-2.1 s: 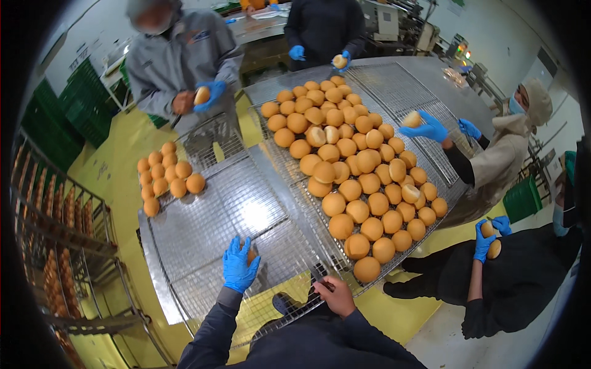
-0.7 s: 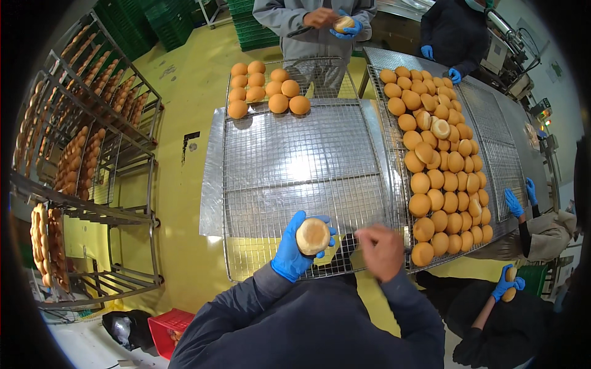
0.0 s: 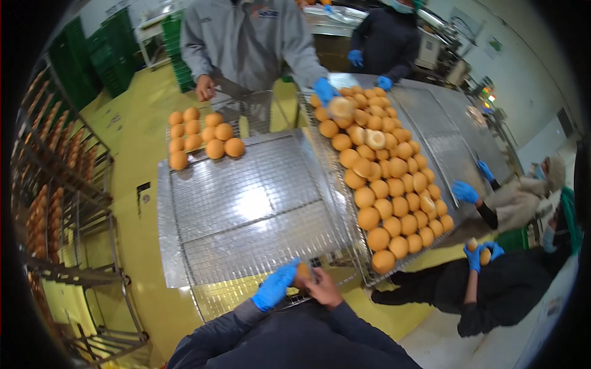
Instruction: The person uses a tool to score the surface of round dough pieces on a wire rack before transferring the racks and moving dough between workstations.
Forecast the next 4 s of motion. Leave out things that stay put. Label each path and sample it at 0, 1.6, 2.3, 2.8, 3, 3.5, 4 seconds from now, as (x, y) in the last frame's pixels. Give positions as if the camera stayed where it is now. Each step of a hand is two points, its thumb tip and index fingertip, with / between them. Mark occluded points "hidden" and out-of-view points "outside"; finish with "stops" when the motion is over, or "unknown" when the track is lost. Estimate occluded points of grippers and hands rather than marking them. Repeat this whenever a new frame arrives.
black-handled knife: (312, 274) (317, 276) (293, 276) (297, 278) (296, 277) (297, 278) hidden
round golden bun: (301, 274) (266, 250) (259, 277) (259, 277) (264, 280) (298, 279) hidden
round golden bun: hidden hidden (231, 265) (231, 263) (237, 264) (272, 266) (293, 272)
left hand: (292, 271)/(296, 261) (274, 264)/(259, 240) (209, 267)/(247, 254) (212, 266)/(248, 256) (219, 266)/(255, 256) (265, 268)/(282, 260) (285, 280)/(291, 260)
right hand: (304, 278)/(306, 272) (307, 284)/(307, 277) (301, 277)/(303, 277) (306, 283)/(306, 283) (307, 279)/(307, 279) (289, 284)/(301, 266) (316, 277)/(324, 260)

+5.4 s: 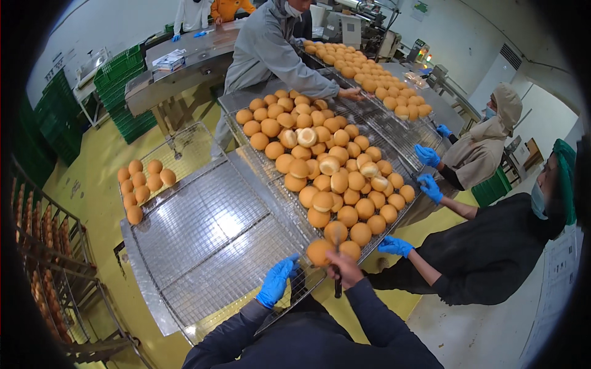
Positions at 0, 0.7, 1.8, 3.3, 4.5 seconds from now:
black-handled knife: (337, 263) (384, 243) (407, 241) (377, 189) hidden
wire rack piled with buns: (323, 166) (319, 171) (329, 164) (300, 131) hidden
left hand: (289, 261)/(293, 253) (275, 200)/(270, 202) (277, 181)/(279, 177) (268, 173)/(272, 178) (327, 185)/(329, 186)
right hand: (332, 253)/(326, 254) (375, 246)/(379, 251) (400, 233)/(394, 239) (367, 180)/(364, 186) (369, 167)/(371, 168)

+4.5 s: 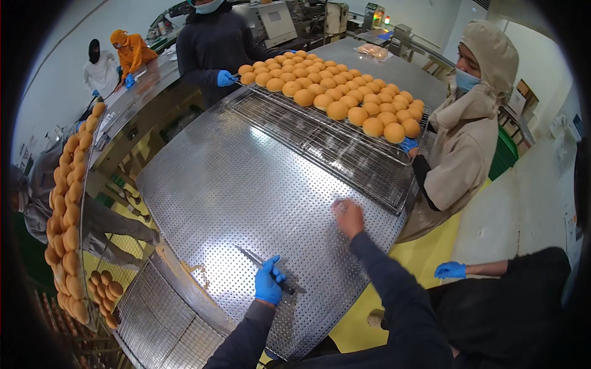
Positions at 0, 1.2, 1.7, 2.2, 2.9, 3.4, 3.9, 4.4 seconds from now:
black-handled knife: hidden (226, 291) (214, 300) (353, 269) (227, 350) (252, 346) (264, 361) (263, 364)
black-handled knife: (266, 269) (294, 309) hidden hidden (255, 255) hidden hidden hidden
empty wire rack: (319, 148) (242, 213) (249, 199) stops
round golden bun: (105, 323) (105, 323) (105, 323) (105, 323) (105, 323) (105, 323) (117, 334) (130, 343)
round golden bun: (97, 310) (97, 310) (97, 310) (97, 310) (97, 310) (97, 310) (112, 318) (129, 326)
round golden bun: (103, 292) (103, 292) (103, 292) (103, 292) (103, 292) (103, 292) (103, 292) (118, 307)
round golden bun: (100, 303) (100, 303) (100, 303) (100, 303) (100, 303) (100, 303) (100, 303) (114, 315)
round golden bun: (90, 296) (90, 296) (90, 296) (90, 296) (90, 296) (90, 296) (102, 312) (116, 328)
round golden bun: (89, 275) (89, 275) (89, 275) (89, 275) (89, 275) (89, 275) (97, 272) (113, 287)
round golden bun: (85, 283) (85, 283) (85, 283) (85, 283) (85, 283) (85, 283) (96, 299) (109, 314)
left hand: (272, 261)/(278, 258) (236, 304)/(220, 296) (225, 303)/(232, 296) (248, 334)/(249, 323) (156, 364)/(153, 361) (120, 326)/(113, 322) (92, 267)/(87, 263) (113, 287)/(107, 277)
right hand: (331, 211)/(337, 208) (280, 302)/(280, 286) (279, 315)/(281, 303) (344, 258)/(344, 259) (229, 364)/(222, 355) (250, 352)/(246, 350) (259, 361)/(258, 358) (256, 364)/(255, 363)

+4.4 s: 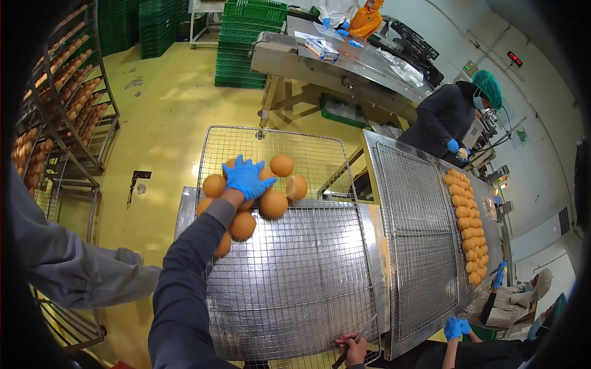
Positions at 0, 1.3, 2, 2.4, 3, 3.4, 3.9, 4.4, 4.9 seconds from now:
black-handled knife: (356, 339) (349, 346) (313, 338) (353, 350) (377, 360) (382, 350) (390, 354) (401, 337) (416, 309)
round golden bun: (220, 243) outside (306, 353) (315, 340) (334, 340) (373, 348) (377, 361) (373, 353) (414, 314)
round golden bun: (242, 225) (320, 315) stops
round golden bun: (272, 205) (288, 313) stops
round golden bun: (245, 202) (253, 316) stops
round golden bun: (208, 208) (216, 281) (229, 322) stops
round golden bun: (264, 174) (245, 240) (277, 251) stops
round golden bun: (214, 185) hidden (246, 292) (256, 303) stops
left hand: (274, 178)/(261, 158) (244, 229)/(236, 211) (251, 289)/(239, 271) (317, 355)/(320, 340) (333, 339)/(332, 324) (351, 341)/(362, 324) (354, 352)/(363, 337) (353, 339)/(366, 333) (340, 317)/(338, 300)
right hand: (345, 337)/(344, 336) (335, 350)/(335, 343) (304, 360)/(301, 338) (346, 363)/(342, 359) outside/(373, 368) (385, 353)/(377, 352) (400, 348)/(396, 349) (403, 344)/(400, 343) (409, 311)/(411, 306)

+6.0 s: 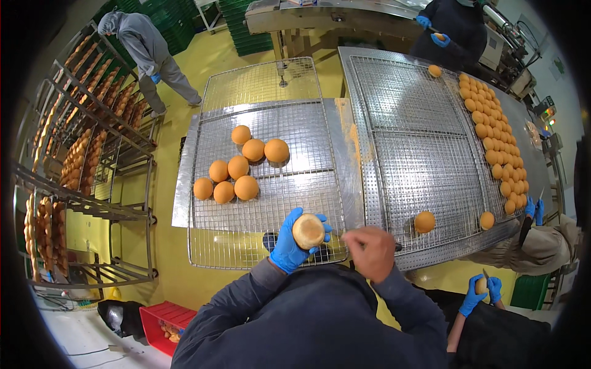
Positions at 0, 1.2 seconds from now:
black-handled knife: (344, 237) (406, 225)
round golden bun: (308, 231) (404, 229)
round golden bun: (247, 187) (258, 199)
left hand: (296, 207)/(324, 215) (267, 205)/(259, 183)
right hand: (348, 238)/(349, 239) (398, 228)/(412, 218)

